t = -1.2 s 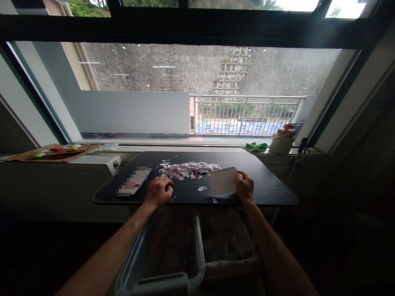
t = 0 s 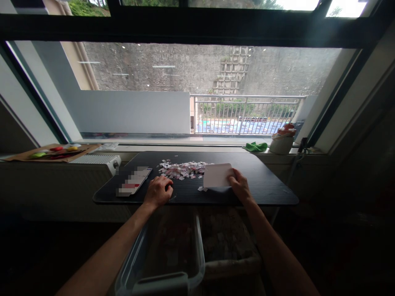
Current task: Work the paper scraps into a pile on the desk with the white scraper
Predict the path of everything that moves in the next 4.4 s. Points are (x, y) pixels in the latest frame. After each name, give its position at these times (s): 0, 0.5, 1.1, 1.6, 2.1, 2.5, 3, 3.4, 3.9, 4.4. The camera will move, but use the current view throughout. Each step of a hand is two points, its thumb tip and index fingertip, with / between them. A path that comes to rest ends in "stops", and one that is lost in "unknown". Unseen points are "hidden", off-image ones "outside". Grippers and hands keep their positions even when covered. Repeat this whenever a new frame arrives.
white rectangular scraper: (218, 176) (218, 178) (220, 177) (220, 179) (217, 180) (220, 182) (218, 176) (217, 183) stops
left hand: (170, 186)/(173, 186) (170, 186)/(172, 173) (173, 184)/(172, 168) stops

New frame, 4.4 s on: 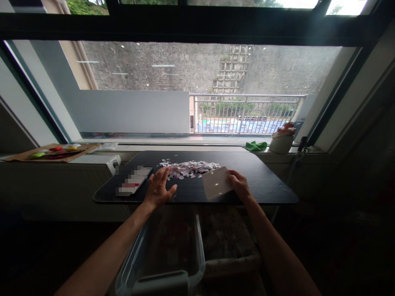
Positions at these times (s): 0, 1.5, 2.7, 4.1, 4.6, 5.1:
white rectangular scraper: (217, 183) (206, 170) (214, 174) (212, 183) (214, 181) (204, 176)
right hand: (230, 176)/(224, 173) (217, 173)/(217, 167) (226, 173)/(223, 169) (225, 174)/(220, 173) (228, 173)/(223, 172) (218, 177)/(216, 173)

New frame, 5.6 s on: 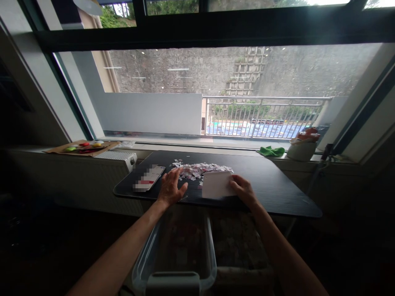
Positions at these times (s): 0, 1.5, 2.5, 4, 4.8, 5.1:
white rectangular scraper: (218, 185) (216, 180) (215, 183) (216, 176) (228, 181) (226, 183)
right hand: (230, 182)/(226, 179) (228, 180)/(228, 176) (227, 181)/(224, 178) (229, 180)/(227, 176) (243, 179)/(239, 175) (239, 179)/(234, 175)

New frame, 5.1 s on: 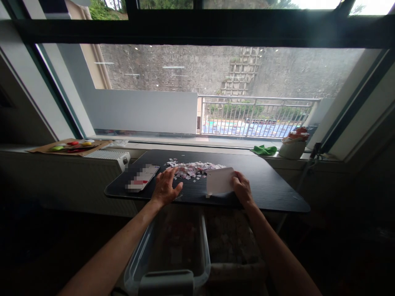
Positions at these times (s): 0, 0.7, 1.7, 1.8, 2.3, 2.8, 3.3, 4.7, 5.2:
white rectangular scraper: (220, 181) (223, 183) (225, 182) (224, 184) (223, 172) (212, 174) (214, 175) (207, 177) (220, 177)
left hand: (180, 182)/(178, 169) (181, 183)/(178, 168) (181, 183)/(178, 169) (180, 182)/(178, 169) (178, 184)/(182, 179) (177, 183)/(178, 180) stops
right hand: (234, 177)/(229, 173) (235, 175)/(231, 175) (239, 174)/(234, 175) (237, 175)/(233, 176) (232, 173)/(233, 171) (222, 175)/(222, 172) (224, 175)/(224, 170) (218, 176)/(217, 173) (233, 177)/(230, 172)

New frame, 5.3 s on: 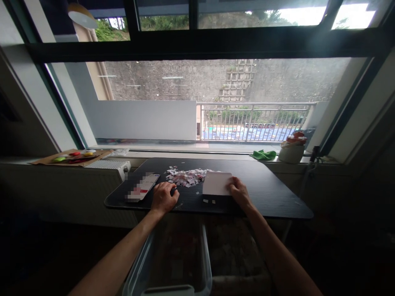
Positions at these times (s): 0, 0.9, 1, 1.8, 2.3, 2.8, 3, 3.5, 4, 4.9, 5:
white rectangular scraper: (218, 184) (223, 191) (223, 193) (226, 192) (225, 195) (221, 182) (220, 180) (203, 194) stops
right hand: (230, 185)/(227, 179) (236, 184)/(231, 181) (236, 184)/(231, 182) (239, 183)/(234, 181) (238, 184)/(233, 184) (232, 182)/(232, 180) (229, 183)/(229, 181) (217, 195)/(215, 194) (220, 195)/(219, 195) (216, 193)/(214, 191) (217, 192)/(214, 190)

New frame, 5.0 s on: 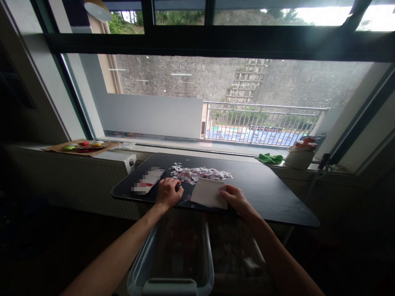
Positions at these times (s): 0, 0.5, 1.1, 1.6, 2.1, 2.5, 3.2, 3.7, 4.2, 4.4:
white rectangular scraper: (209, 193) (210, 189) (203, 196) (237, 179) (232, 178) (227, 176) (234, 183) (234, 185) (232, 187) (235, 183)
right hand: (221, 192)/(219, 190) (220, 189)/(218, 187) (214, 194)/(213, 192) (246, 182)/(248, 179) (240, 180)/(240, 178) (236, 179)/(235, 177) (246, 183)/(243, 181) (247, 183)/(243, 182) (244, 183)/(240, 183) (247, 182)/(244, 180)

